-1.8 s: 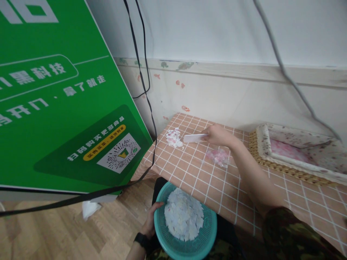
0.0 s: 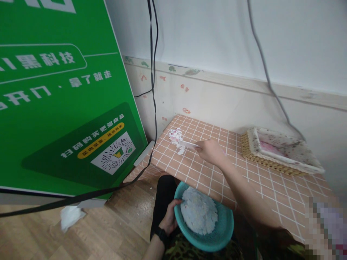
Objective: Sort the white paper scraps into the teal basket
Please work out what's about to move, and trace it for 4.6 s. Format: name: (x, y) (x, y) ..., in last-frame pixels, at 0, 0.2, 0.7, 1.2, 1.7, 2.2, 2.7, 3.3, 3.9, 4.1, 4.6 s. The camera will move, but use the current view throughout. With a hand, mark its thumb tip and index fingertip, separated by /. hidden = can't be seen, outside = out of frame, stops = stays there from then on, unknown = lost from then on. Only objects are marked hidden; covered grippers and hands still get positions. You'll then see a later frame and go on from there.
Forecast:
teal plastic basket: (203, 217) (203, 218) (202, 219) (202, 217) (207, 222) (210, 223) stops
white flat scraper card: (190, 145) (191, 150) (198, 145) (200, 152) (205, 158) (207, 174) (202, 171) (204, 164) (189, 183) (198, 164) (204, 162)
small bunch of white paper scraps: (181, 150) (182, 153) (186, 158) (188, 161) (189, 167) (189, 167) (189, 168) (189, 160) stops
right hand: (198, 149)/(198, 151) (200, 151)/(200, 153) (206, 146)/(206, 147) (210, 149)/(208, 150) (215, 159)/(216, 162) (215, 179)/(217, 185) (211, 176)/(212, 181) (214, 169)/(215, 173) (199, 190)/(196, 190) (205, 172)/(204, 175) (212, 164)/(216, 169)

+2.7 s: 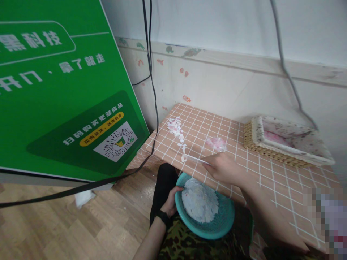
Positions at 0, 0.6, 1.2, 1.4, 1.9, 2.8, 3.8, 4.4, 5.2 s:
teal plastic basket: (204, 207) (204, 206) (205, 208) (205, 208) (205, 208) hidden (200, 204) (193, 205) (187, 204)
white flat scraper card: (197, 160) (201, 153) (183, 171) (194, 152) (200, 151) (197, 147) (210, 146) (208, 155) (204, 152)
small bunch of white paper scraps: (184, 156) (185, 149) (185, 149) (185, 149) (185, 149) (185, 149) (190, 154) (190, 154) (191, 157)
right hand: (206, 164)/(207, 169) (210, 158)/(211, 162) (193, 177)/(190, 178) (201, 160)/(199, 163) (208, 153)/(211, 158) (207, 148)/(210, 153) (218, 150)/(221, 154) (218, 155)/(220, 159) (216, 151)/(212, 153)

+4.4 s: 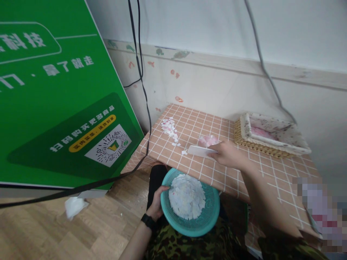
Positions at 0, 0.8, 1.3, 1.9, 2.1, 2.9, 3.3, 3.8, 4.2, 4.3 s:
white flat scraper card: (201, 152) (198, 149) (200, 149) (193, 150) (194, 146) (200, 147) (199, 150) (202, 155) (199, 152) (199, 149)
small bunch of white paper scraps: (184, 152) (186, 155) (187, 156) (187, 155) (189, 156) (188, 155) (188, 159) (187, 159) (187, 155) (187, 154)
left hand: (169, 187)/(174, 187) (162, 187)/(167, 188) stops
right hand: (211, 152)/(213, 156) (209, 148)/(205, 150) (210, 148)/(209, 151) (205, 150)/(205, 153) (206, 146)/(204, 149) (210, 148)/(210, 151) (210, 151)/(211, 154) (212, 154)/(214, 158) (210, 151)/(207, 152) (209, 150)/(207, 151)

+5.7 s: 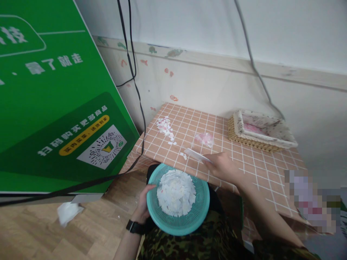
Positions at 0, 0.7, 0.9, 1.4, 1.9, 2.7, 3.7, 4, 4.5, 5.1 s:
white flat scraper card: (197, 156) (190, 160) (183, 171) (190, 150) (189, 141) (186, 139) (184, 138) (180, 140) (178, 142) (177, 142)
small bunch of white paper scraps: (183, 155) (180, 161) (176, 171) hidden hidden hidden hidden hidden hidden hidden
left hand: (157, 186)/(160, 186) (155, 184)/(159, 185) (155, 184)/(158, 185) (155, 184)/(158, 185) (153, 185)/(156, 186) (152, 185)/(154, 186) stops
right hand: (206, 160)/(206, 164) (200, 168)/(196, 164) (196, 176)/(191, 173) (196, 153)/(195, 157) (196, 144)/(197, 147) (192, 142)/(193, 145) (190, 141)/(192, 143) (187, 141)/(189, 144) (185, 143)/(188, 145) (185, 142)/(186, 145)

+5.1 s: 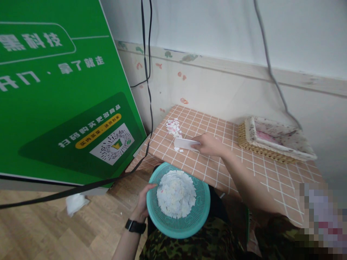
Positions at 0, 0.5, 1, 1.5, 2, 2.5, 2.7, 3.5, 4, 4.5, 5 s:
teal plastic basket: (178, 200) (177, 200) (176, 200) (176, 200) (175, 200) (175, 200) (175, 200) (175, 200) (175, 200) (184, 206) (184, 206)
white flat scraper card: (187, 144) (186, 145) (191, 152) (189, 161) (197, 143) (193, 150) (191, 146) (170, 159) (203, 149) (188, 146) (185, 148)
left hand: (157, 185)/(160, 186) (156, 185)/(159, 186) (155, 185)/(158, 186) (155, 185)/(156, 186) (154, 185)/(156, 187) (154, 185)/(157, 186) (154, 185)/(157, 187) (155, 185)/(157, 186) (155, 186)/(158, 186) (163, 188)/(166, 190) (163, 188)/(167, 190)
right hand: (195, 145)/(196, 148) (194, 148)/(194, 150) (198, 152)/(200, 156) (199, 165)/(194, 165) (204, 147)/(204, 149) (201, 152)/(200, 155) (198, 149)/(198, 151) (184, 168)/(176, 161) (208, 160)/(203, 152) (195, 151)/(192, 154) (191, 155)/(188, 156)

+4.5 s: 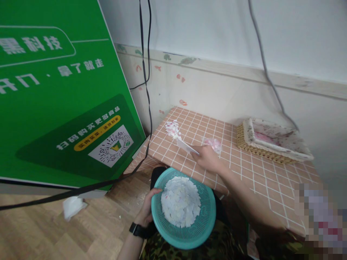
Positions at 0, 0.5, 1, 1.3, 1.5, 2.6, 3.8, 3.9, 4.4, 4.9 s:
white flat scraper card: (187, 147) (184, 149) (188, 147) (173, 164) (190, 141) (194, 141) (183, 138) (182, 140) (183, 137) (184, 140)
right hand: (194, 153)/(191, 155) (190, 156)/(188, 158) (196, 152)/(192, 153) (184, 164)/(182, 168) (195, 146)/(192, 147) (201, 141)/(200, 143) (191, 139)/(192, 141) (191, 140)/(192, 142) (191, 138)/(192, 140) (192, 142)/(193, 145)

